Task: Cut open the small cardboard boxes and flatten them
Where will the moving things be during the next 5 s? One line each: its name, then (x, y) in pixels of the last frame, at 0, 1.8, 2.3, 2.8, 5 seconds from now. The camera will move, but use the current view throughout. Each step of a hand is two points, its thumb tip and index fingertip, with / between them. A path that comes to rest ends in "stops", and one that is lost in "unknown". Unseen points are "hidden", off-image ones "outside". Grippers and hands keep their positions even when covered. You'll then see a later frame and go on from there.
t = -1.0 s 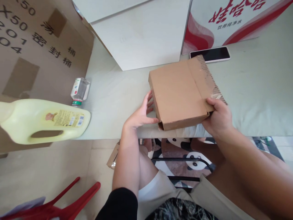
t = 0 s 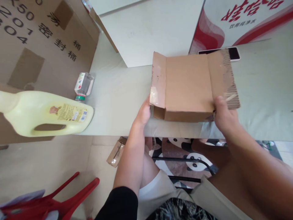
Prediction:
small brown cardboard box with torn flaps: (191, 86) (165, 92) (235, 80) hidden hidden
small open brown cardboard box: (104, 31) (104, 31) (104, 31) (104, 31) (94, 26)
right hand: (215, 95)/(209, 98) (214, 96)/(226, 84) outside unknown

